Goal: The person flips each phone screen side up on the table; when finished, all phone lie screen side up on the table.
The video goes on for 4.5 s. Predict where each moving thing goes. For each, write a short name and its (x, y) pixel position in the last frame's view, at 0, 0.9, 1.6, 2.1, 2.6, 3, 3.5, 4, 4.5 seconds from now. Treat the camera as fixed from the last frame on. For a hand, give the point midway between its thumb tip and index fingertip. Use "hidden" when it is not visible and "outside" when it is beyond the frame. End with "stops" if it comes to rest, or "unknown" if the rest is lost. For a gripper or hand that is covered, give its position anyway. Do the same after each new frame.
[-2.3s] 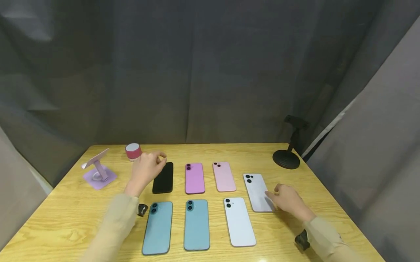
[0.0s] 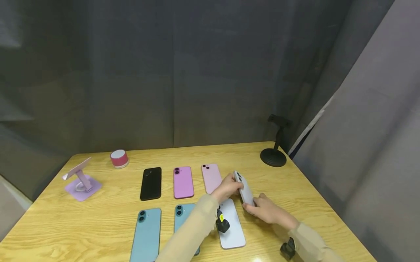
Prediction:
left hand: (247, 182) (246, 175) (246, 172) (242, 174) (244, 180) (244, 185) (249, 190) (246, 192) (245, 191)
right hand: (253, 205) (255, 197) (263, 197) (265, 196) (263, 203) (262, 206) (261, 206) stops

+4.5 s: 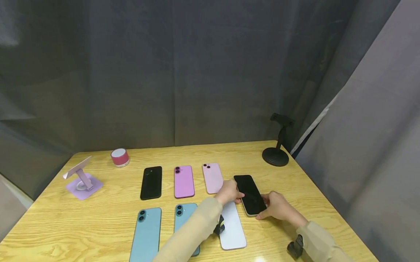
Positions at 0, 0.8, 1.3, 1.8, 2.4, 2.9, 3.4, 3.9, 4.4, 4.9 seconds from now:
left hand: (247, 191) (246, 196) (246, 195) (238, 182) (218, 172) (214, 168) (215, 167) (215, 167) (214, 166) (209, 163)
right hand: (261, 205) (263, 204) (262, 204) (258, 193) (229, 185) (223, 188) (222, 186) (222, 186) (221, 185) (219, 186)

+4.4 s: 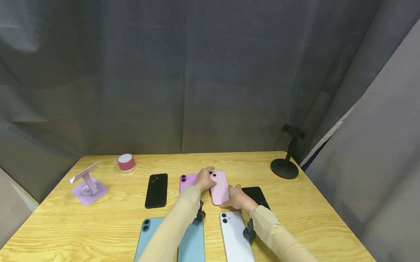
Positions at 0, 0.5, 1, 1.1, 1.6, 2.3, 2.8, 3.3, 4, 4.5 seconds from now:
left hand: (221, 174) (216, 172) (219, 176) (218, 174) (218, 173) (221, 166) (218, 169) (216, 174) (218, 176) (217, 179)
right hand: (228, 196) (225, 196) (225, 193) (224, 192) (224, 192) (228, 189) (231, 186) (234, 189) (233, 193) (233, 194)

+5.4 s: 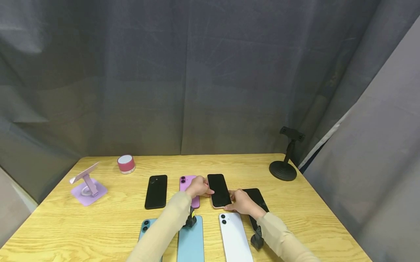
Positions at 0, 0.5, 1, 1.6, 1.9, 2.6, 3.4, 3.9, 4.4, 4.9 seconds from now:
left hand: (218, 189) (218, 187) (217, 186) (214, 184) (209, 181) (196, 178) (195, 182) stops
right hand: (232, 198) (232, 198) (232, 198) (228, 195) (210, 199) (199, 205) (199, 205) (199, 206) (196, 205) (194, 206)

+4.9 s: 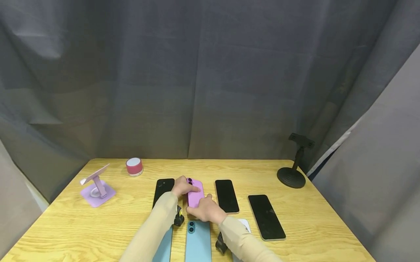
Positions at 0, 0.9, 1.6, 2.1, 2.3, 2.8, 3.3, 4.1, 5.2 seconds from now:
left hand: (201, 185) (205, 177) (200, 175) (198, 177) (199, 177) (199, 180) (198, 186) (199, 191) (194, 181)
right hand: (201, 211) (204, 205) (214, 203) (212, 208) (211, 211) (211, 211) (213, 211) (213, 211) (209, 206)

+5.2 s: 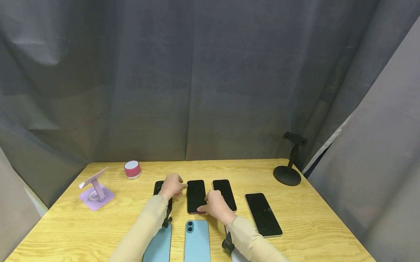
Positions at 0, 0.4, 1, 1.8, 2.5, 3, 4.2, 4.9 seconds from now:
left hand: (192, 182) (175, 178) (170, 183) (171, 185) (171, 186) (171, 186) (173, 184) (176, 184)
right hand: (207, 205) (185, 207) (177, 211) (175, 209) (175, 210) (176, 210) (173, 204) (172, 204)

